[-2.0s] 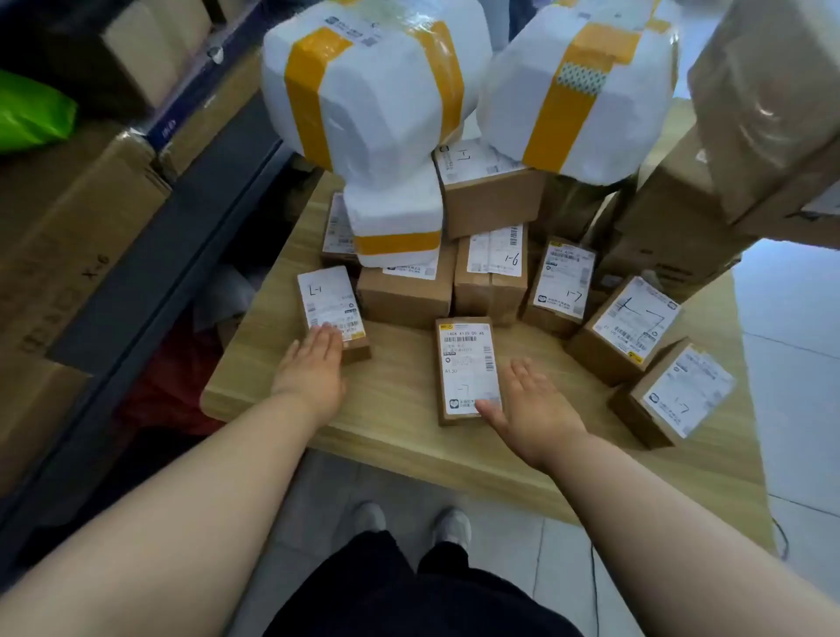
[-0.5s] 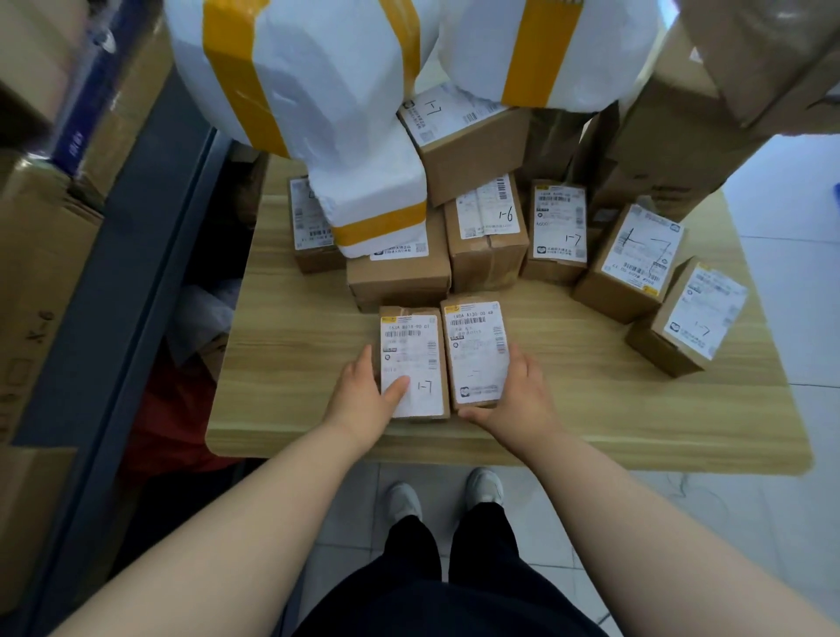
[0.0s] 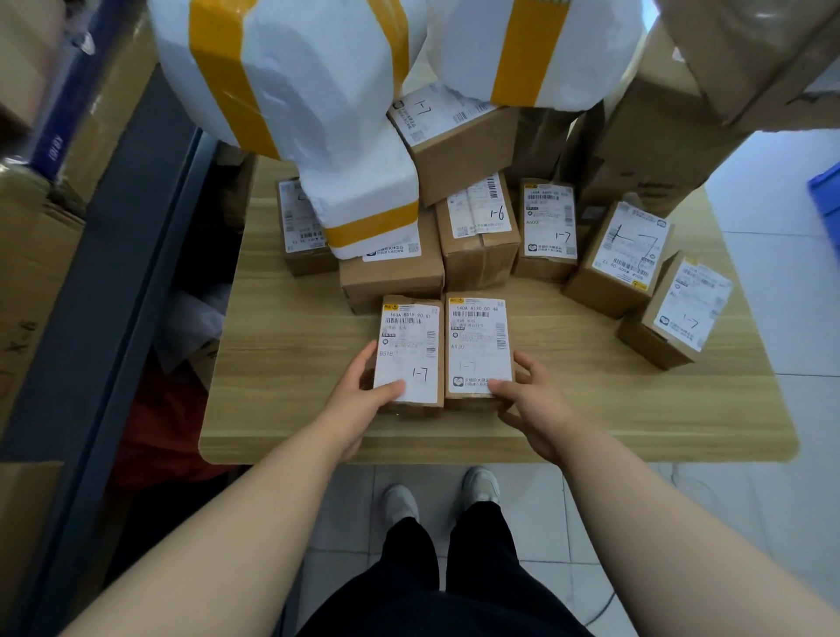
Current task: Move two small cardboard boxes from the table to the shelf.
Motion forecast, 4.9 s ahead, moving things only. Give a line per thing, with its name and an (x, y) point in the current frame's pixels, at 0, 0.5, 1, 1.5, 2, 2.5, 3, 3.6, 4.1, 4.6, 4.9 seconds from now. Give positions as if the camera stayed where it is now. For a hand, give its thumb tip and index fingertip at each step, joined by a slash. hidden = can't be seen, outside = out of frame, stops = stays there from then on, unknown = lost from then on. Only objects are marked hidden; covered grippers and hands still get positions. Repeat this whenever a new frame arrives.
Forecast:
small cardboard box with white label: (409, 352) (408, 350) (400, 471) outside hidden hidden hidden hidden hidden hidden hidden
small cardboard box with white label: (478, 348) (480, 336) (455, 384) outside hidden hidden hidden hidden hidden hidden hidden
left hand: (403, 388)/(380, 340) (417, 405)/(386, 365) (399, 478)/(349, 464) outside unknown
right hand: (487, 384)/(502, 353) (495, 378)/(488, 359) (478, 395)/(464, 356) outside unknown

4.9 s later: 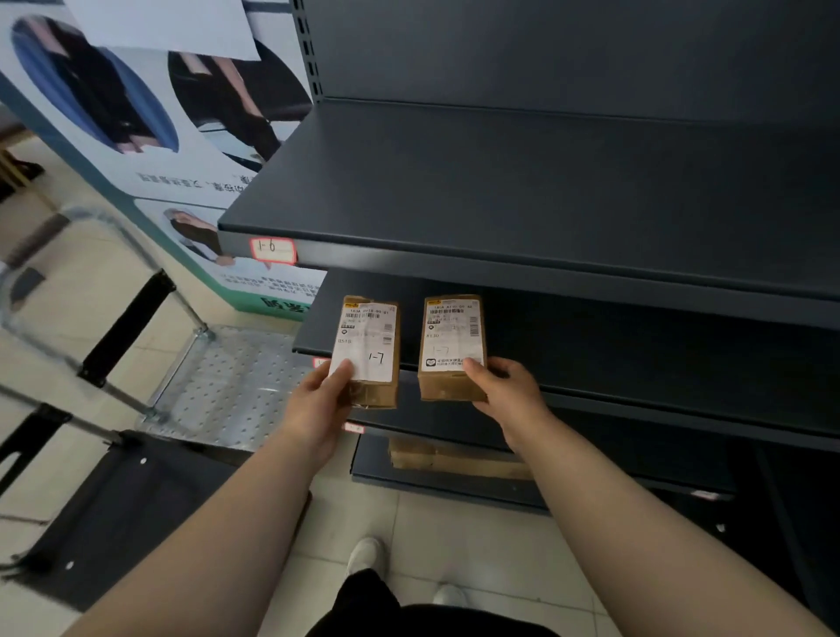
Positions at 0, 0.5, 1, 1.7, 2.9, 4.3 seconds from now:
small cardboard box with white label: (366, 349) (342, 315) (325, 307) (327, 293) (337, 296) hidden
small cardboard box with white label: (453, 345) (416, 324) (410, 322) (400, 306) (406, 306) hidden
left hand: (350, 367)/(352, 363) (351, 339)/(315, 309) (353, 377)/(355, 329) (359, 348)/(353, 304) (527, 440)/(553, 391) unknown
right hand: (465, 362)/(481, 355) (423, 358)/(467, 331) (397, 402)/(417, 360) (393, 356)/(410, 310) (551, 464)/(604, 426) unknown

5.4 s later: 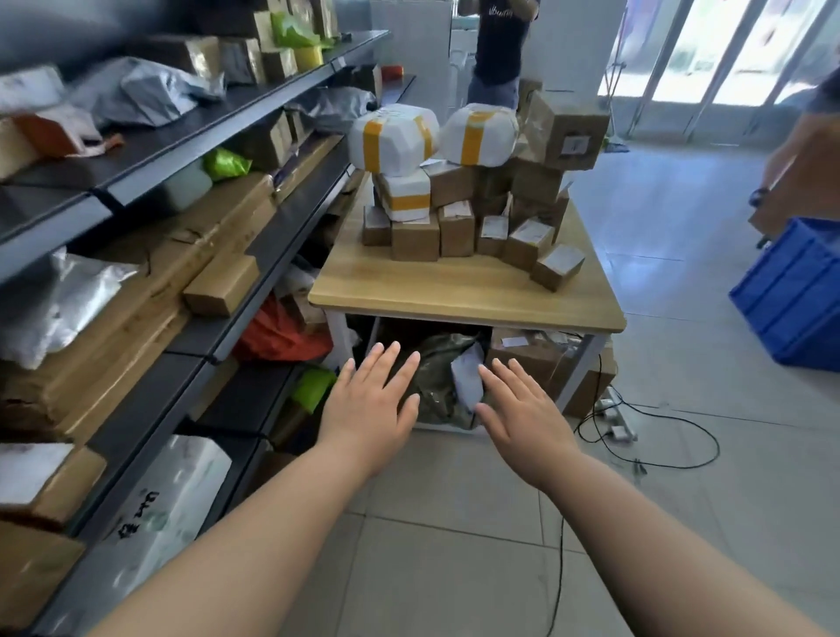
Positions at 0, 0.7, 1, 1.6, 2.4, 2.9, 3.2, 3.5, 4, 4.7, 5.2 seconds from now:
small cardboard box with white label: (492, 234) (492, 234) (492, 234) (492, 234) (492, 234) (493, 231) (495, 243) (490, 270) (487, 282) (499, 279) (483, 287)
small cardboard box with white label: (558, 267) (558, 267) (558, 267) (558, 267) (562, 264) (566, 267) (567, 272) (566, 282) (563, 294) (548, 295) (535, 298)
left hand: (419, 386)/(414, 341) (488, 258)/(495, 235) (516, 261)/(524, 241) (547, 243)/(547, 228) (543, 248)/(541, 235) (512, 236)/(502, 229) (512, 246)/(505, 241) (508, 268)/(490, 284) (500, 273)/(469, 266) (511, 265)/(488, 277) (488, 285)/(474, 279)
right hand: (476, 398)/(481, 355) (532, 262)/(545, 241) (552, 266)/(568, 249) (578, 243)/(583, 231) (551, 263)/(555, 249) (553, 269)/(558, 251) (555, 274)/(559, 256) (560, 289)/(559, 265) (553, 284)/(576, 283) (547, 287)/(560, 284) (537, 290)/(547, 284)

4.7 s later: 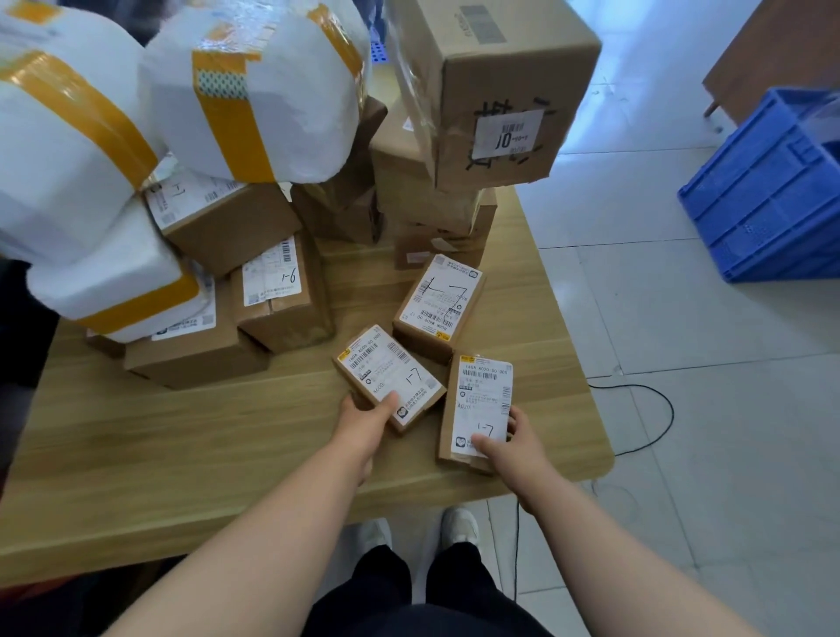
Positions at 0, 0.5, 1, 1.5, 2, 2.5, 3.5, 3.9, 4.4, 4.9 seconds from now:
small cardboard box with white label: (390, 376) (364, 390) (365, 397) (276, 395) outside hidden hidden hidden hidden hidden
small cardboard box with white label: (478, 410) (454, 426) (431, 407) (366, 375) outside hidden hidden hidden hidden hidden
left hand: (402, 390)/(366, 389) (366, 425)/(343, 396) (354, 434)/(332, 380) (280, 462)/(230, 394) outside unknown
right hand: (473, 441)/(496, 405) (456, 458)/(473, 414) (432, 442)/(449, 393) (382, 422)/(386, 357) outside/(169, 597) unknown

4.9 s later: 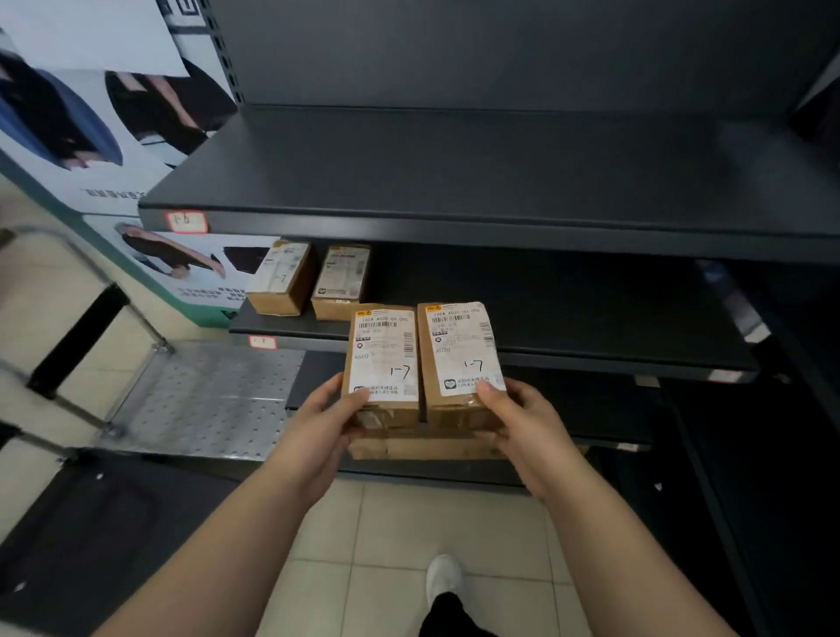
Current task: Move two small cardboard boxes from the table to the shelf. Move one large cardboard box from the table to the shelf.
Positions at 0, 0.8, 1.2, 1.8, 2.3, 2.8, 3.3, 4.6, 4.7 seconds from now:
small cardboard box with white label: (383, 363) (389, 300) (386, 299) (381, 293) (380, 289) (378, 282) (378, 282) hidden hidden
small cardboard box with white label: (461, 360) (454, 304) (452, 303) (437, 299) (432, 293) (429, 286) (429, 286) hidden hidden
left hand: (366, 392)/(357, 371) (392, 326)/(376, 294) (406, 347)/(400, 306) (404, 323)/(396, 285) (400, 321)/(392, 282) (399, 364)/(390, 322) (389, 393)/(397, 346) unknown
right hand: (476, 383)/(488, 374) (457, 333)/(477, 303) (441, 345)/(456, 305) (417, 327)/(433, 289) (417, 327)/(430, 296) (420, 374)/(430, 333) (420, 396)/(459, 360) unknown

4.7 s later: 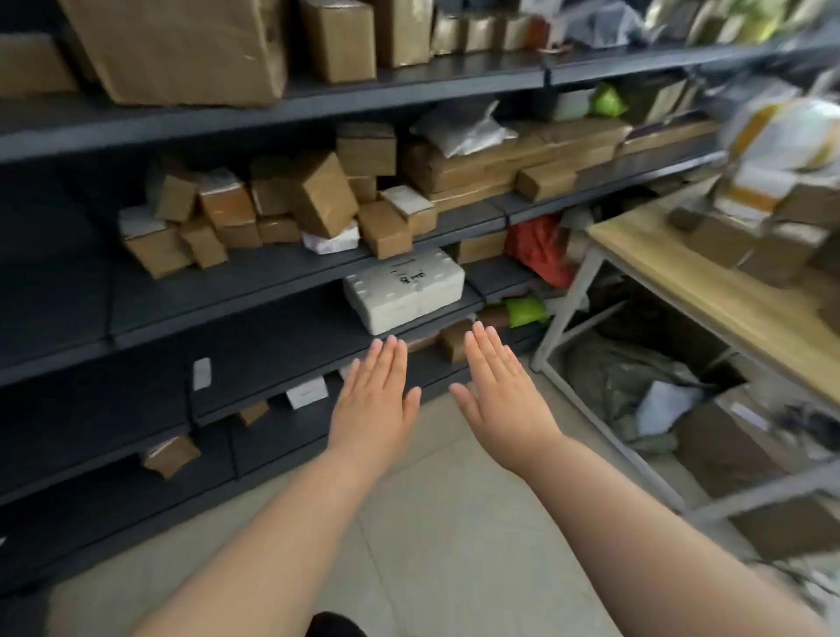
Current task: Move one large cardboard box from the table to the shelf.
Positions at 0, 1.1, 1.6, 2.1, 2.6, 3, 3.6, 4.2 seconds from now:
left hand: (416, 377)/(398, 328) (664, 283)/(680, 256) (782, 277)/(790, 249) (808, 266)/(818, 242) outside outside outside outside
right hand: (445, 380)/(467, 325) (709, 292)/(751, 284) outside outside outside outside outside outside

